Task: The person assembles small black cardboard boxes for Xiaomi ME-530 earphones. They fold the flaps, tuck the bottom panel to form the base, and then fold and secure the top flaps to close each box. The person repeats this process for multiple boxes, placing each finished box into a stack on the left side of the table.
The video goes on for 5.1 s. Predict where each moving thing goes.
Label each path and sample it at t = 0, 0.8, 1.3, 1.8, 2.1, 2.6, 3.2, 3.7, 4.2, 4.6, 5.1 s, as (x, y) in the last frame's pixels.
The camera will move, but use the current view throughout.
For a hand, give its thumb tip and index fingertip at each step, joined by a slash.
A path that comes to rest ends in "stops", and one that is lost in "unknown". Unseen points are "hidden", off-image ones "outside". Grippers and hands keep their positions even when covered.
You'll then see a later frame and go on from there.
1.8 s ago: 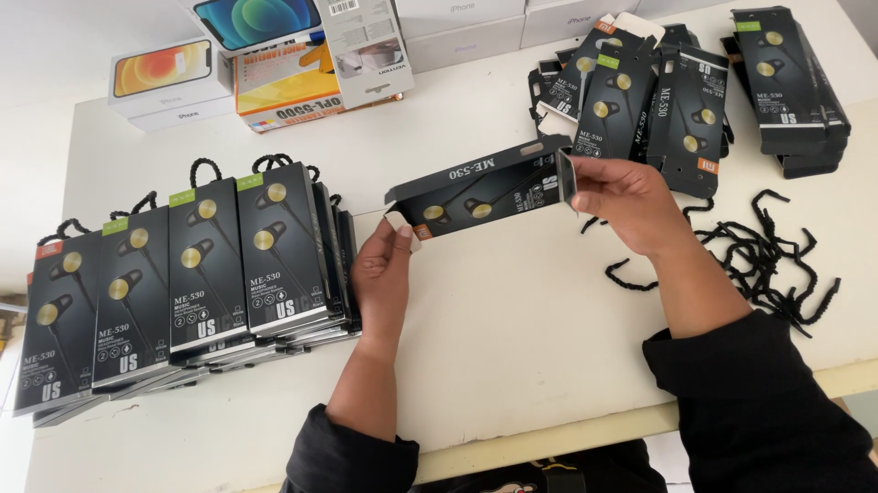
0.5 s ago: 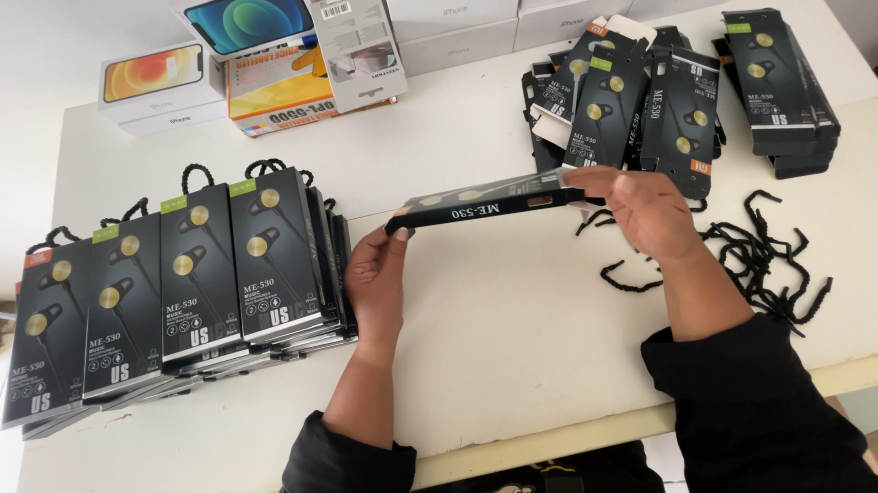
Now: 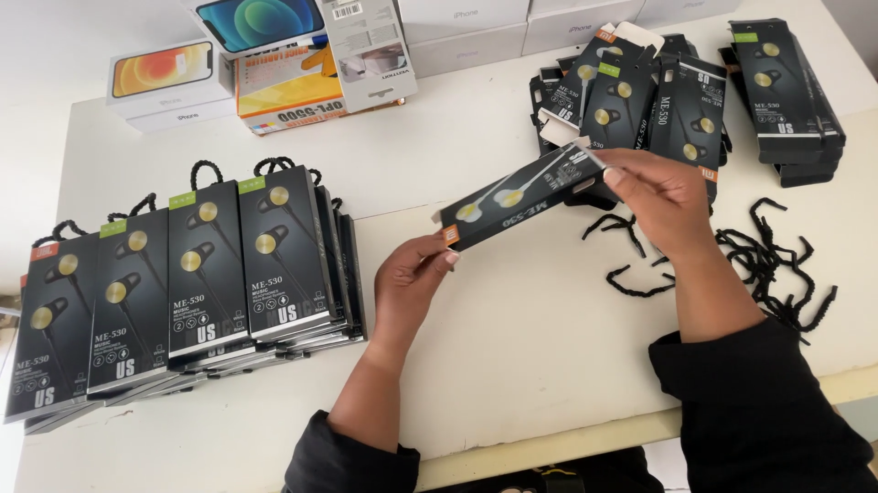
black ME-530 earphone box with orange logo: (519, 197) (491, 197) (498, 198) (489, 191) (505, 208) (511, 207) (490, 196) (494, 204) (501, 215) (490, 204) (489, 201)
left hand: (453, 256)/(450, 245) (419, 240)/(409, 241) (429, 247)/(420, 252) (414, 231)/(412, 222) (442, 246)/(433, 239) (434, 247)/(441, 235) (408, 233)/(412, 234) (410, 235)/(414, 236) (415, 235)/(420, 234) (406, 236)/(406, 228) (410, 237)/(409, 228)
right hand: (608, 175)/(599, 163) (616, 185)/(598, 190) (591, 215)/(582, 203) (570, 213)/(573, 206) (607, 188)/(593, 187) (586, 182)/(592, 189) (595, 198)/(574, 189) (600, 212)/(592, 209) (596, 237)/(585, 223) (592, 230)/(583, 220) (578, 240)/(575, 213)

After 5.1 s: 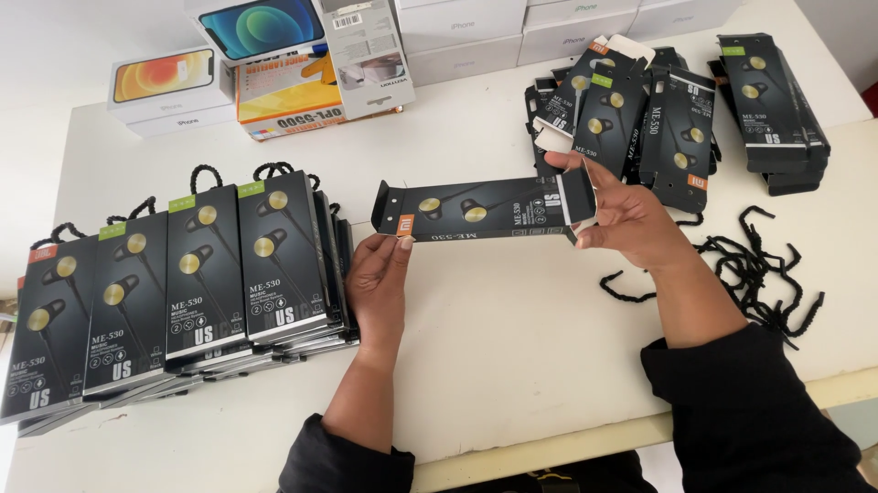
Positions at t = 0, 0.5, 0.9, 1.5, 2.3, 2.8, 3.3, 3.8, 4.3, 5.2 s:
black ME-530 earphone box with orange logo: (484, 208) (499, 188) (497, 197) (487, 201) (494, 194) (489, 176) (458, 187) (471, 207) (474, 204) (439, 205)
left hand: (406, 243)/(405, 235) (403, 256)/(425, 242) (413, 242)/(423, 231) (403, 242)/(402, 266) (430, 250)/(430, 232) (404, 239)/(378, 211) (436, 251)/(437, 222) (439, 260)/(447, 229) (460, 274)/(457, 239) (442, 253)/(422, 218)
right hand: (571, 248)/(567, 221) (579, 207)/(586, 183) (566, 215)/(573, 197) (599, 193)/(577, 202) (579, 186)/(578, 178) (555, 214)/(569, 189) (488, 289)/(484, 270) (496, 281)/(489, 239) (509, 257)/(492, 246) (503, 263)/(489, 245)

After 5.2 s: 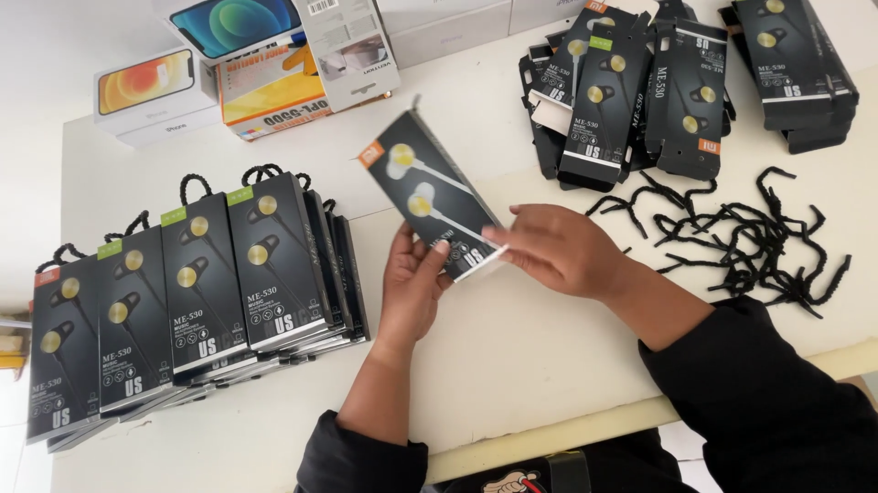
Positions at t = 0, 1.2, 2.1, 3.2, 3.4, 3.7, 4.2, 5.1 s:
black ME-530 earphone box with orange logo: (434, 196) (424, 194) (419, 205) (453, 216) (453, 221) (451, 216) (448, 204) (472, 225)
left hand: (442, 244)/(419, 209) (453, 247)/(419, 220) (467, 249)/(427, 213) (471, 265)/(458, 234) (472, 272)/(462, 238) (471, 273)/(461, 237) (475, 271)/(463, 230) (461, 265)/(477, 249)
right hand: (502, 252)/(486, 236) (495, 243)/(509, 199) (500, 236)/(519, 211) (513, 284)/(500, 195) (507, 289)/(486, 233) (505, 283)/(494, 250) (482, 289)/(468, 268) (497, 270)/(485, 239)

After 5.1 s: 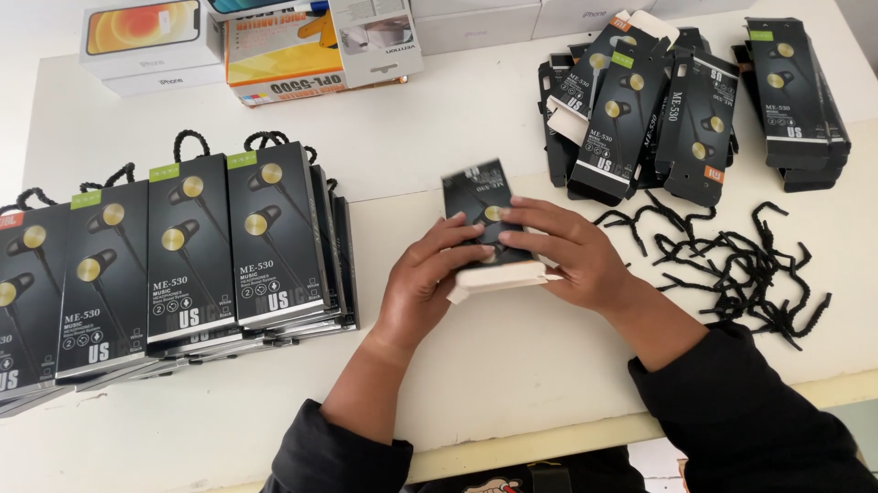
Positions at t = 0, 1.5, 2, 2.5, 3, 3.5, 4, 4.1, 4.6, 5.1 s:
black ME-530 earphone box with orange logo: (488, 222) (472, 222) (471, 225) (471, 225) (471, 225) (471, 225) (467, 191) (470, 177) (496, 174) (501, 175)
short black braided cord: hidden hidden hidden hidden (622, 266) (509, 250) (523, 256) (517, 255) stops
left hand: (469, 261)/(490, 247) (458, 250)/(421, 202) (621, 290)/(644, 256) (672, 249)/(701, 239) (614, 266)/(596, 192) (464, 286)/(438, 246) (441, 242)/(406, 207) (449, 235)/(407, 202) (473, 260)/(440, 212) (458, 265)/(459, 219)
right hand: (510, 270)/(501, 237) (498, 255)/(502, 215) (654, 209)/(648, 177) (716, 279)/(736, 234) (626, 267)/(626, 242) (521, 227)/(508, 220) (510, 236)/(505, 228) (507, 247)/(505, 234) (501, 251)/(503, 225) (497, 254)/(498, 229)

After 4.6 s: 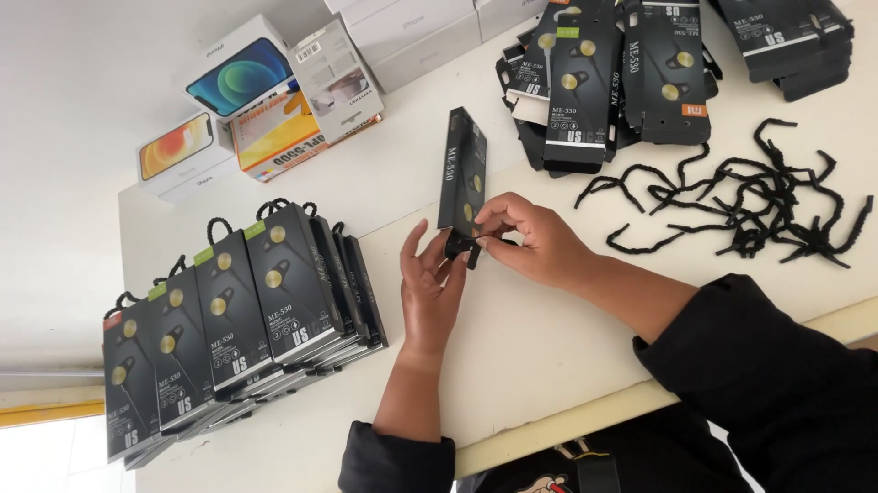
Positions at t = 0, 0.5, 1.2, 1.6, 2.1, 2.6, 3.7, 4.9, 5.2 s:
black ME-530 earphone box with orange logo: (464, 178) (469, 178) (467, 177) (462, 165) (479, 172) (482, 175) (481, 173) (470, 180) (459, 158)
short black braided cord: (499, 241) (499, 244) (497, 238) (493, 229) (482, 243) (482, 229) (475, 244) (458, 246) (482, 236)
left hand: (466, 260)/(424, 226) (454, 267)/(442, 227) (468, 259)/(448, 223) (465, 256)/(414, 227) (471, 258)/(428, 234) (475, 260)/(442, 230) (472, 262)/(450, 234) (463, 258)/(441, 235) (462, 262)/(440, 238)
right hand: (487, 246)/(480, 222) (484, 249)/(476, 227) (481, 257)/(480, 242) (481, 239)/(490, 231) (475, 272)/(467, 234) (486, 249)/(485, 215) (490, 247)/(476, 232) (482, 244)/(475, 233) (498, 211)/(490, 204)

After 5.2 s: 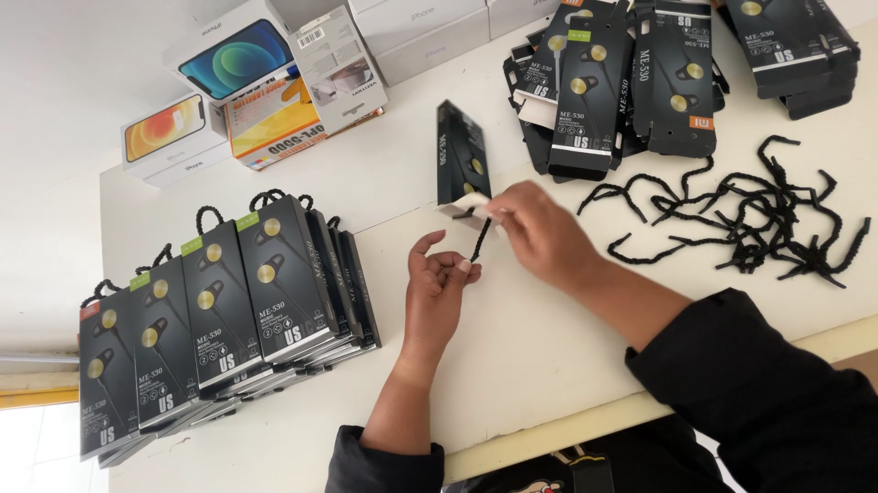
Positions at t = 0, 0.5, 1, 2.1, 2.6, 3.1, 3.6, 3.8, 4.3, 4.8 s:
black ME-530 earphone box with orange logo: (462, 157) (452, 188) (475, 191) (458, 210) (466, 263) (477, 222) (448, 223) (452, 223) (425, 232) (432, 233)
short black braided cord: (481, 238) (456, 269) (466, 245) (470, 199) (458, 222) (541, 165) (512, 185) (515, 185) (506, 178) (514, 173)
left hand: (460, 264)/(439, 238) (485, 257)/(430, 220) (477, 274)/(447, 229) (494, 284)/(404, 238) (459, 283)/(438, 282) (422, 251)/(402, 223) (396, 245)/(379, 230) (397, 246)/(376, 230) (382, 246)/(358, 237) (396, 247)/(366, 234)
right hand: (500, 214)/(493, 206) (478, 264)/(473, 249) (483, 242)/(474, 235) (483, 252)/(484, 233) (500, 270)/(495, 263) (541, 219)/(574, 184) (536, 191)/(541, 163) (523, 211)/(524, 179) (517, 220)/(505, 200) (518, 222)/(515, 199)

